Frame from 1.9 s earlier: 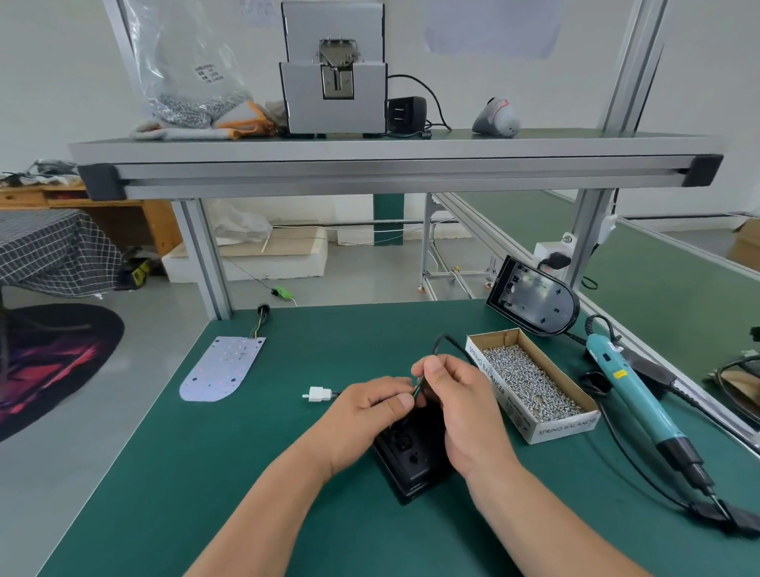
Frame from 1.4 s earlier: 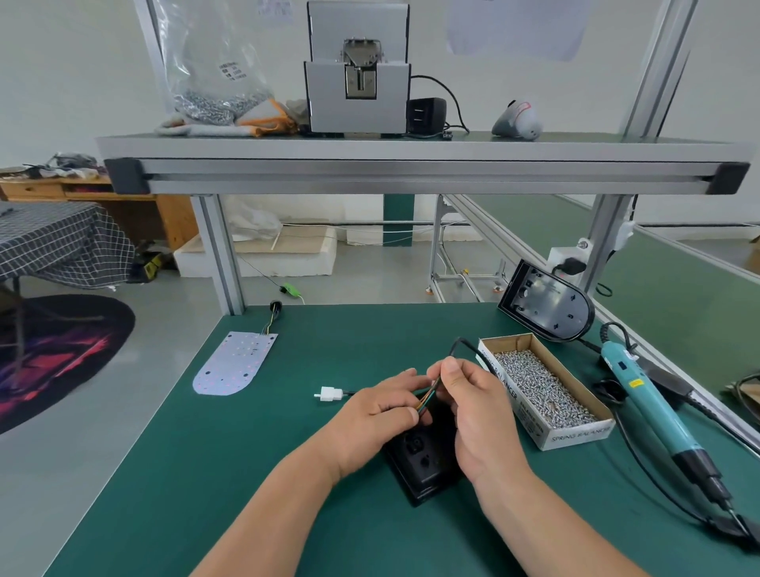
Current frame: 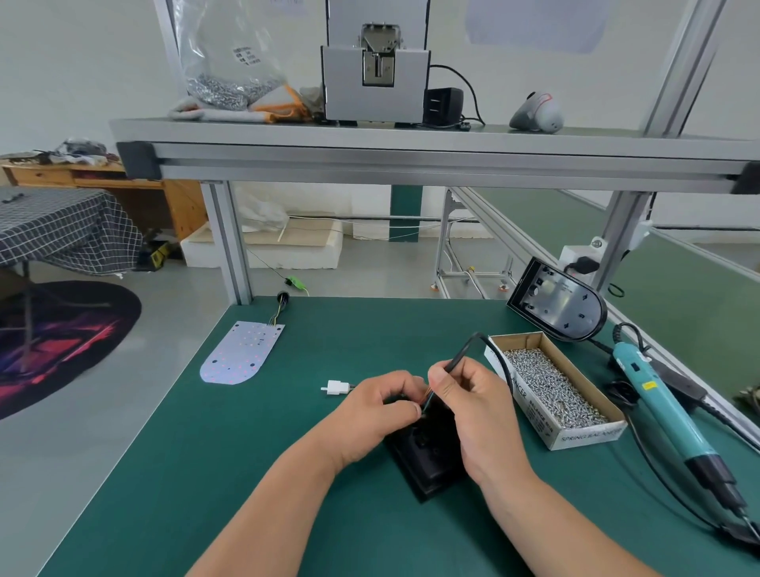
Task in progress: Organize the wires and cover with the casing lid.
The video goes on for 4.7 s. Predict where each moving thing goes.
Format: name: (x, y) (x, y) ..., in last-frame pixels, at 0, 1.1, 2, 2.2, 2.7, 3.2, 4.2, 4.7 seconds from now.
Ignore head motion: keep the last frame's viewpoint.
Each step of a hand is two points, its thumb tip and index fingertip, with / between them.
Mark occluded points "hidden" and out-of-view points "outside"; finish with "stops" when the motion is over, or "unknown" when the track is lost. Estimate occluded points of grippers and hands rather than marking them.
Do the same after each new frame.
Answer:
black casing with fitted LED board and cable: (432, 449) (432, 447) (451, 426) (448, 426) (438, 423) (442, 428) (426, 435) (420, 437)
left hand: (415, 414)/(422, 412) (407, 416)/(409, 415) (406, 394)/(408, 373) (401, 395)/(411, 380) (401, 384)/(402, 370) (407, 387)/(409, 371) (408, 382)/(421, 384) (403, 393)/(409, 375)
right hand: (430, 369)/(428, 377) (433, 369)/(434, 377) (468, 356)/(470, 348) (453, 362)/(437, 329) (434, 394)/(428, 378) (429, 399)/(418, 376) (421, 407)/(408, 370) (414, 484)/(402, 403)

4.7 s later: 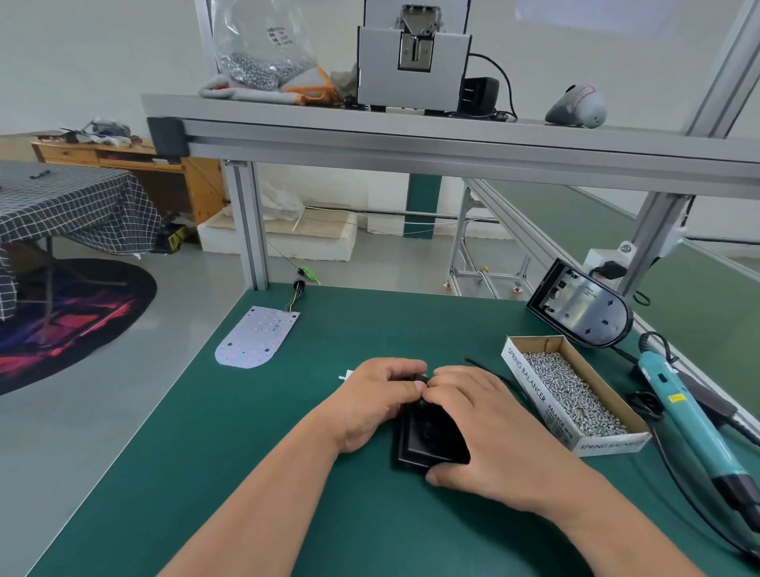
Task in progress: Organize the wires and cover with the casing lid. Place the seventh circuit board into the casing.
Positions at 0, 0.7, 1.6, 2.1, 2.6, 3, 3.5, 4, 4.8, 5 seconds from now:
black casing with fitted LED board and cable: (435, 434) (441, 407) (482, 414) (488, 409) (571, 369) outside outside hidden hidden hidden
left hand: (419, 388)/(425, 371) (399, 372)/(412, 355) (418, 372)/(430, 380) (418, 356)/(431, 361) (398, 353)/(406, 359) (407, 364)/(410, 374) (414, 364)/(430, 368) unknown
right hand: (428, 481)/(419, 398) (442, 437)/(434, 366) (489, 369)/(486, 351) (507, 347)/(496, 337) (608, 327)/(599, 324) outside outside unknown

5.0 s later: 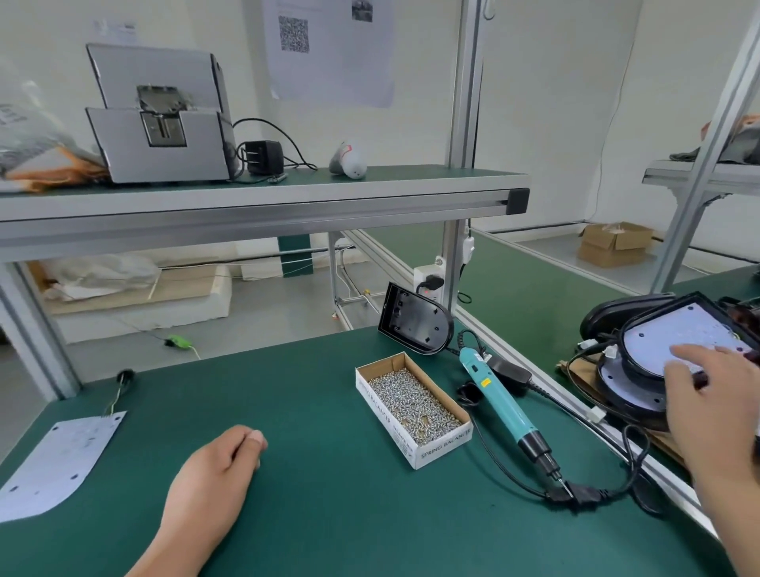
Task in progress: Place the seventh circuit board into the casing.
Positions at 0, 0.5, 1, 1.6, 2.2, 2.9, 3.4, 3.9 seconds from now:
empty black casing: (416, 320) (416, 320) (409, 321) (358, 308) (294, 432) (301, 509) stops
white LED circuit board with cable: (55, 464) (55, 464) (55, 464) (55, 464) (55, 464) (70, 460) (88, 458) (120, 465)

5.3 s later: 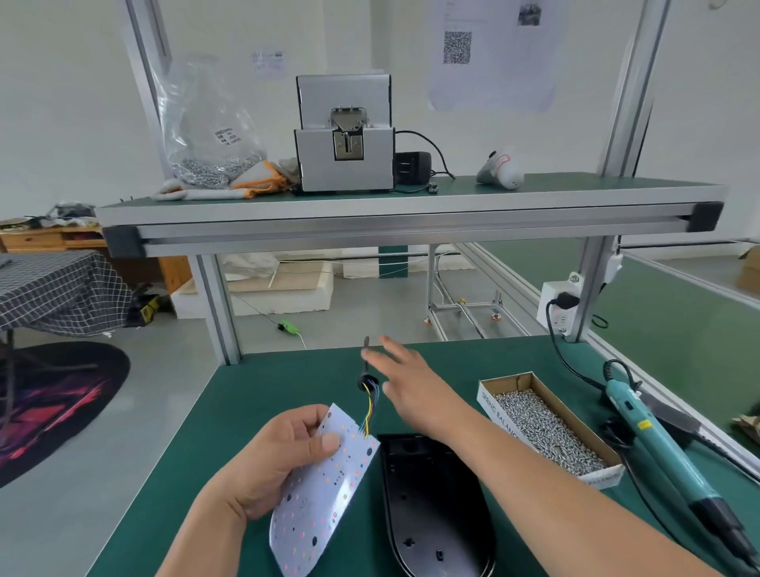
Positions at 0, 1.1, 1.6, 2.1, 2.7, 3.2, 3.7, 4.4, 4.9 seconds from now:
white LED circuit board with cable: (323, 488) (241, 413) (308, 422) (366, 441) (382, 438) (388, 443) (394, 438) (390, 437) (404, 435)
left hand: (344, 444)/(346, 441) (233, 390)/(246, 394) (295, 393)/(315, 398) (346, 408)/(358, 419) (355, 394)/(370, 400) (364, 395)/(371, 398) (364, 391)/(375, 392) (363, 387)/(367, 392) (365, 390)/(380, 389)
right hand: (392, 382)/(365, 356) (426, 394)/(431, 393) (485, 352)/(475, 354) (453, 431)/(447, 432) (447, 428)/(440, 428) (445, 415)/(443, 417) (435, 418)/(436, 415) (472, 421)/(445, 411) (429, 437)/(431, 445)

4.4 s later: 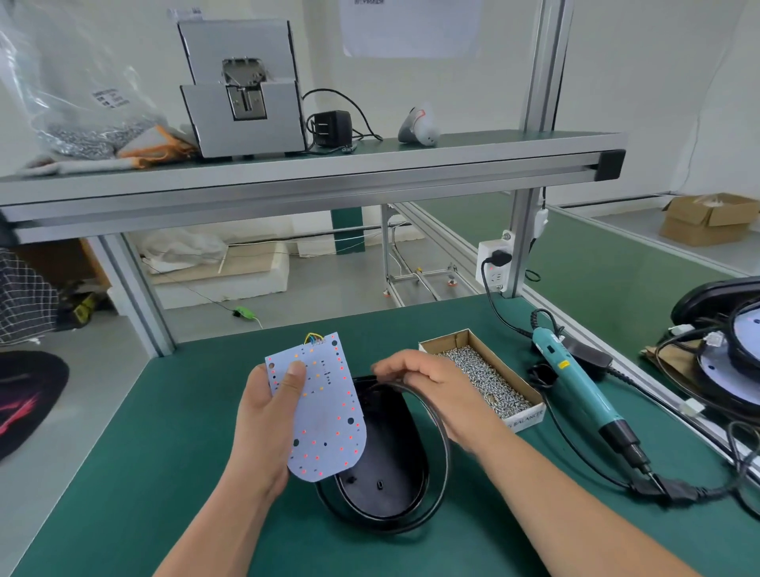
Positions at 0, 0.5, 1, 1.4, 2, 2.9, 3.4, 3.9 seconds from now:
empty black casing: (382, 452) (383, 462) (386, 468) (381, 462) (383, 463) (364, 461) (355, 468) (396, 433)
white LED circuit board with cable: (318, 407) (330, 403) (352, 410) (376, 399) (378, 400) (388, 409) (385, 408) (414, 375)
left hand: (293, 361)/(300, 366) (295, 364)/(312, 362) (306, 370)/(324, 366) (324, 408)/(346, 385) (333, 435)/(359, 420) (291, 415)/(299, 418) (287, 417)/(292, 426) (233, 435)/(252, 430)
right hand: (406, 381)/(378, 375) (361, 402)/(363, 410) (368, 396)/(383, 411) (388, 390)/(386, 391) (388, 391)/(392, 399) (396, 384)/(396, 395) (393, 389)/(392, 392) (426, 360)/(417, 364)

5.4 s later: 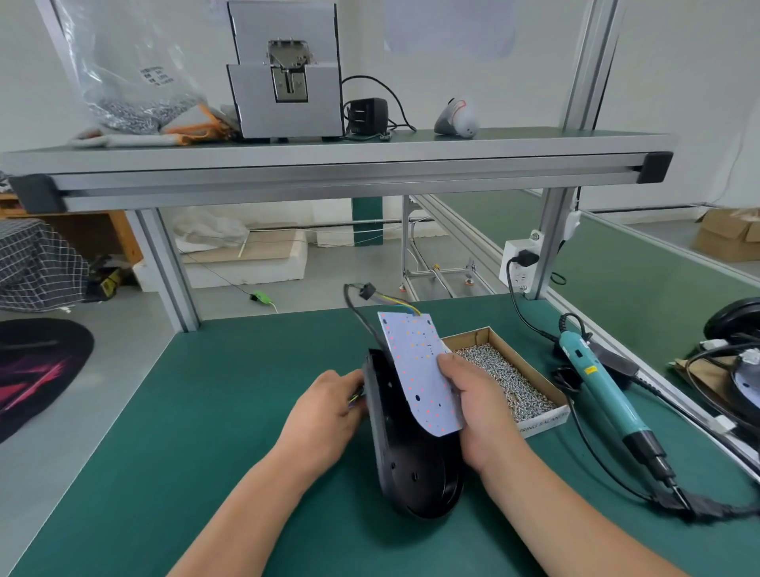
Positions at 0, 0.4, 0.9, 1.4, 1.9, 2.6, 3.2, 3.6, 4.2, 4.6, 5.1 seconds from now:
empty black casing: (411, 440) (421, 428) (401, 452) (398, 452) (381, 431) (369, 422) (381, 433) (384, 434) (404, 439) (395, 437) (392, 425)
white LED circuit board with cable: (423, 372) (435, 366) (410, 394) (423, 389) (429, 400) (431, 411) (424, 423) (421, 420) (421, 424) (426, 426) (445, 443)
left hand: (366, 391)/(374, 402) (323, 387)/(310, 400) (338, 367)/(329, 384) (324, 385)/(326, 368) (320, 390)/(337, 373) (300, 392)/(315, 380) (317, 409)/(329, 384) (340, 411)/(337, 413) (359, 422)/(358, 415) (349, 418)/(344, 413) (354, 388)/(370, 383)
right hand: (435, 361)/(424, 363) (449, 357)/(444, 359) (420, 381)/(415, 382) (433, 371)/(419, 375) (437, 381)/(439, 381) (432, 393)/(419, 361) (394, 379)/(385, 360) (394, 372)/(394, 365) (390, 374)/(390, 364) (390, 373)/(393, 358) (395, 370)/(396, 348)

